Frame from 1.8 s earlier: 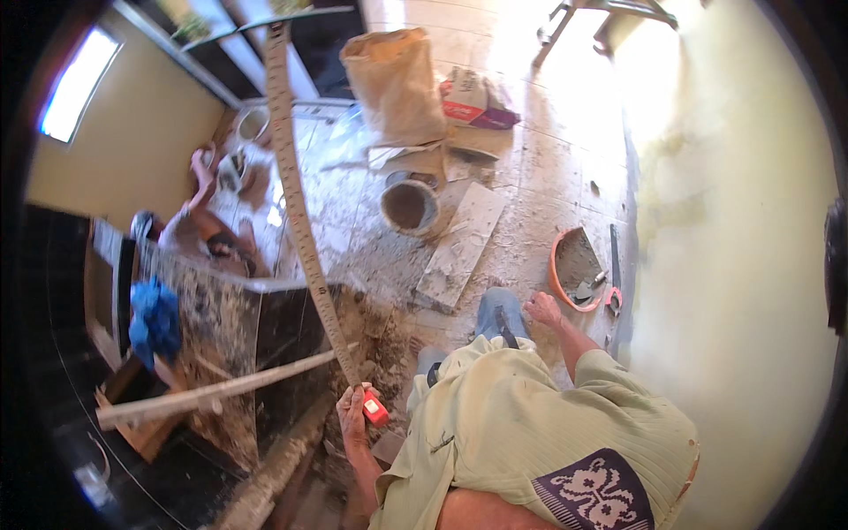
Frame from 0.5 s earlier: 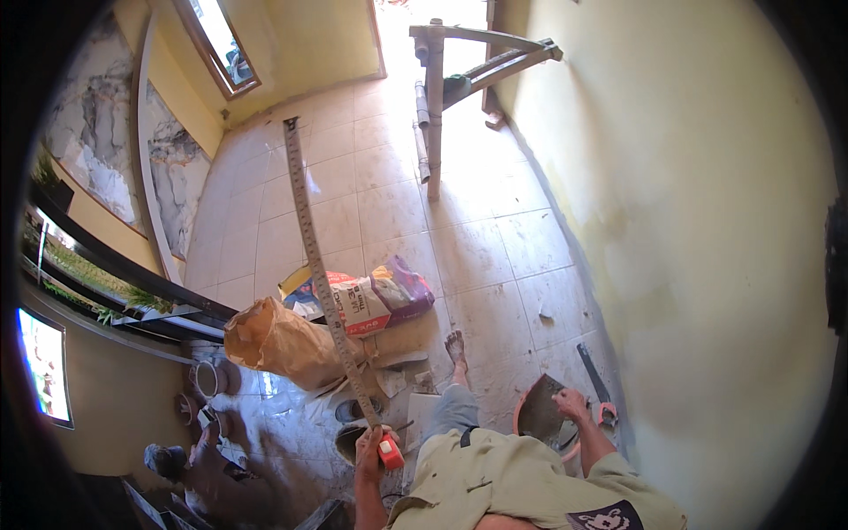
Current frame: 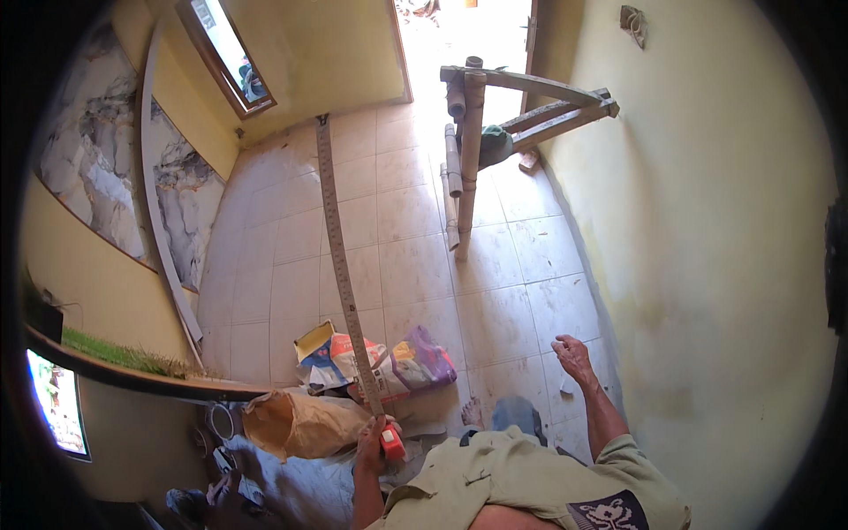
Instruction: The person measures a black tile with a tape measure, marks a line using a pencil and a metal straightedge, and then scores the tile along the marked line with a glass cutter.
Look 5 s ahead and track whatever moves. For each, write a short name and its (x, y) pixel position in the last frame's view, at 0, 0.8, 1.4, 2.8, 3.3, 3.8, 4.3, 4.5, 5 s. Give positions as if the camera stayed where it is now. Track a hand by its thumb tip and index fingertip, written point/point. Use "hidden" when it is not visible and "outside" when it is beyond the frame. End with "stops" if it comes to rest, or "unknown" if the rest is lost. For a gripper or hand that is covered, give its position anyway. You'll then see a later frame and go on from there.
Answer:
red tape measure: (391, 443) (385, 298) (326, 199) (634, 401) outside outside outside outside outside
small glass cutter: hidden (490, 75) (491, 77) (484, 513) (370, 493) outside outside outside outside
left hand: (381, 416)/(391, 420) (370, 282)/(380, 285) (325, 181)/(330, 188) (647, 417)/(635, 414) outside outside outside outside outside
right hand: (555, 343)/(559, 337) (493, 76)/(493, 73) (492, 85)/(490, 80) (483, 509)/(482, 505) (390, 492)/(391, 488) outside outside outside unknown

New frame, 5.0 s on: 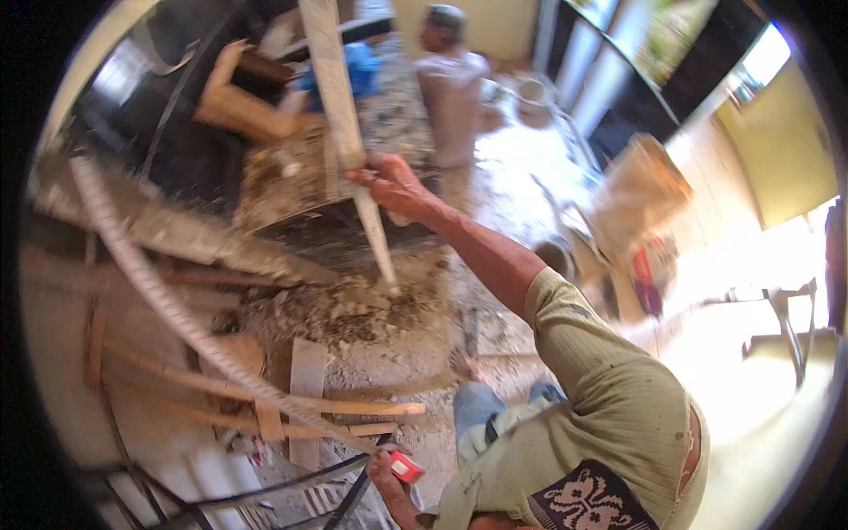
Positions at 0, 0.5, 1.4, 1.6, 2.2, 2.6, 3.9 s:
red tape measure: (404, 466) (530, 401) (745, 298) (758, 273) (775, 230) (778, 189) (807, 222)
long metal straightedge: (352, 159) (770, 304) (814, 376) (819, 347) (821, 243) (821, 235) (827, 277)
small glass cutter: (378, 170) (808, 325) (813, 382) (820, 351) (827, 253) (821, 233) (827, 270)
left hand: (380, 450)/(392, 450) (533, 372)/(530, 382) (749, 285)/(745, 294) (761, 259)/(758, 267) (774, 217)/(773, 223) (779, 184)/(777, 187) (809, 223)/(808, 226)
right hand: (350, 175)/(350, 173) (801, 308)/(793, 296) unknown

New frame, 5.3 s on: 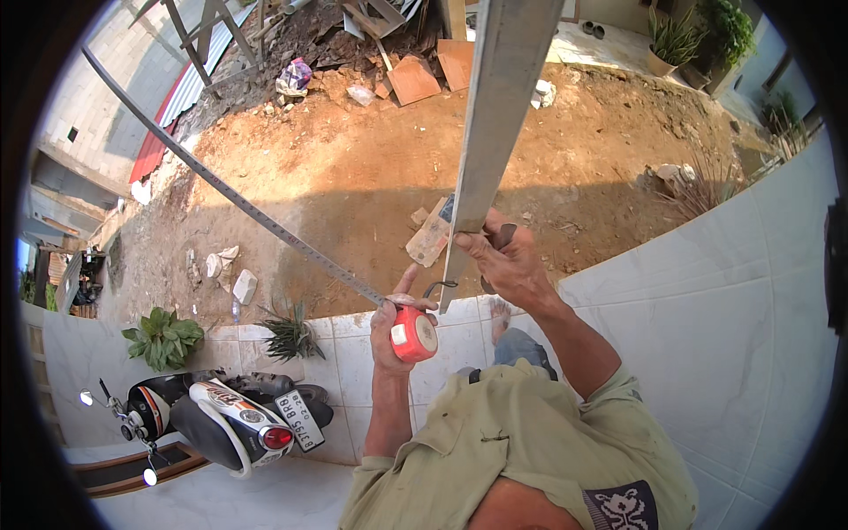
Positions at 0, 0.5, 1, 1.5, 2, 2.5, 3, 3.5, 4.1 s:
red tape measure: (412, 335) (371, 211) (352, 150) (370, 109) (377, 111) (383, 106) (416, 130) (409, 215) (335, 281)
long metal straightedge: (477, 192) (316, 126) (310, 113) (322, 106) (341, 130) (347, 133) (370, 156) (347, 226) (285, 274)
small glass cutter: (498, 252) (378, 129) (429, 72) (443, 67) (421, 70) (405, 83) hidden hidden (396, 136)
black tile with terracotta back: (413, 79) (413, 79) (413, 79) (413, 79) (413, 81) (412, 87) (419, 92) (395, 94) (385, 156)
left hand: (383, 306)/(413, 301) (348, 199)/(370, 197) (333, 142)/(349, 139) (353, 113)/(366, 110) (363, 119)/(377, 121) (369, 114)/(382, 121) (398, 142)/(408, 143) (381, 225)/(392, 220) (308, 282)/(324, 280)
right hand: (457, 240)/(452, 227) (356, 130)/(359, 145) (413, 72)/(419, 80) (437, 69)/(445, 72) (417, 75)/(416, 71) (407, 83)/(407, 81) (425, 85)/(424, 84) (401, 75)/(401, 70) (394, 138)/(396, 133)

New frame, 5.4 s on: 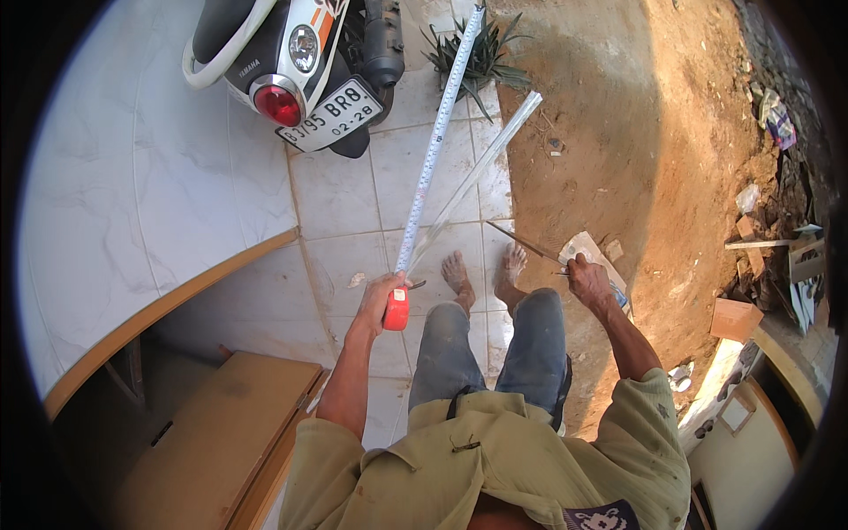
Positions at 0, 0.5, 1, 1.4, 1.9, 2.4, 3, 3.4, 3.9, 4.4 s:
red tape measure: (396, 309) (362, 285) (350, 264) (359, 263) (367, 262) (360, 262) (366, 262) (366, 262) (370, 258) (376, 262)
long metal straightedge: (444, 216) (406, 214) (386, 206) (401, 204) (403, 210) (391, 211) (403, 223) (406, 223) (417, 233) (415, 242)
small glass cutter: (567, 272) (514, 220) (497, 195) (489, 222) (485, 227) (482, 227) (480, 226) (490, 217) (508, 227) (505, 237)
black tile with terracotta back: (537, 248) (493, 200) (477, 176) (477, 190) (472, 192) (472, 190) (473, 188) (474, 182) stops
left hand: (403, 273)/(407, 283) (371, 252)/(373, 265) (357, 238)/(360, 248) (367, 241)/(368, 250) (373, 243)/(374, 251) (365, 241)/(366, 249) (374, 246)/(374, 253) (376, 245)/(376, 251) (383, 245)/(381, 251) (390, 250)/(387, 256)
right hand: (572, 272)/(574, 269) (506, 215)/(507, 214) (485, 194)/(487, 193) (479, 220)/(480, 219) (474, 229)/(474, 227) (473, 226)/(473, 223) (472, 225)/(472, 222) (478, 220)/(478, 216) (499, 227)/(503, 227) (499, 237)/(498, 228)

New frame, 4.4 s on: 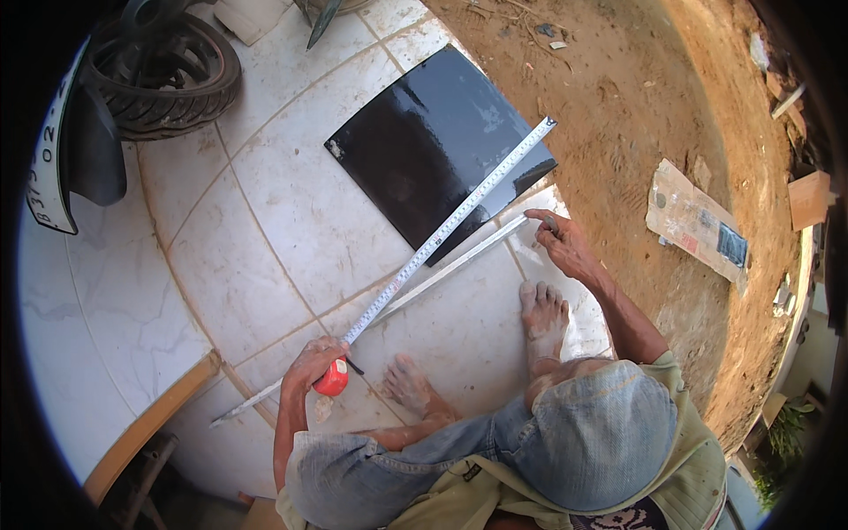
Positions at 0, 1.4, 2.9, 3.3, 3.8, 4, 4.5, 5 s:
red tape measure: (331, 376) (396, 366) (420, 362) (421, 359) (422, 356) (422, 354) (419, 315) (449, 287)
long metal straightedge: (387, 311) (368, 330) stops
small glass cutter: (549, 229) (476, 255) (458, 312) (458, 303) (458, 310) (456, 316) (442, 301) hidden
left hand: (346, 346)/(347, 357) (406, 329)/(422, 322) (427, 338)/(434, 334) (428, 332)/(437, 328) (427, 327)/(438, 328) (426, 325)/(435, 328) (408, 284)/(427, 284) (421, 260)/(437, 257)
right hand: (537, 233)/(527, 217) (426, 260)/(435, 253) (424, 314)/(436, 326) (425, 294)/(436, 306) (428, 307)/(436, 311) (427, 312)/(433, 315) (423, 313)/(423, 280) (440, 311)/(445, 256)

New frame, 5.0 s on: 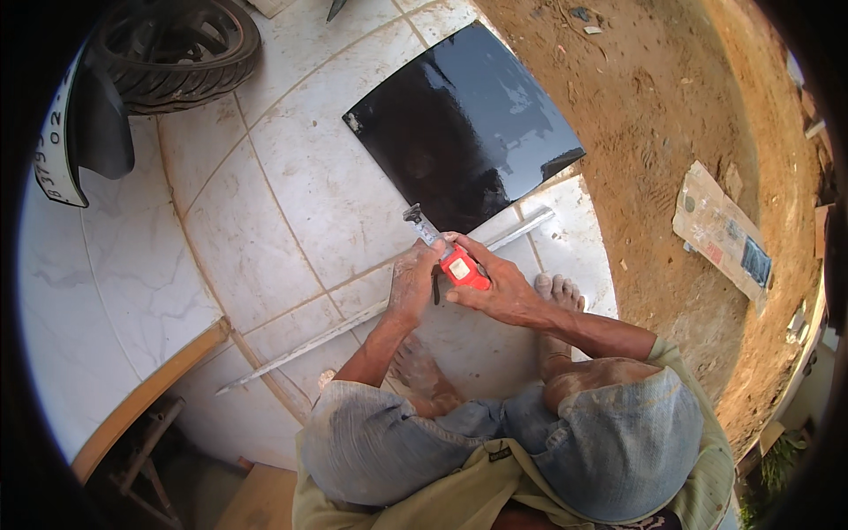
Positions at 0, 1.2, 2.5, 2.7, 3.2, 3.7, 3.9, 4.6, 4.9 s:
red tape measure: (464, 272) (510, 262) (593, 179) (588, 177) (601, 192) (597, 199) stops
small glass cutter: hidden (463, 253) (512, 194) (550, 210) hidden hidden hidden hidden hidden
left hand: (436, 242)/(455, 240) (478, 228)/(485, 230) (534, 197)/(526, 186) (565, 206)/(555, 196) (576, 154)/(558, 142) (576, 163)/(579, 169) (576, 169)/(580, 176) (576, 165)/(575, 169) (574, 163)/(574, 166)
right hand: (451, 297)/(463, 239) (502, 266)/(501, 240) (588, 182)/(598, 170) (584, 180)/(595, 167) (591, 197)/(603, 174) (584, 205)/(600, 179) stops

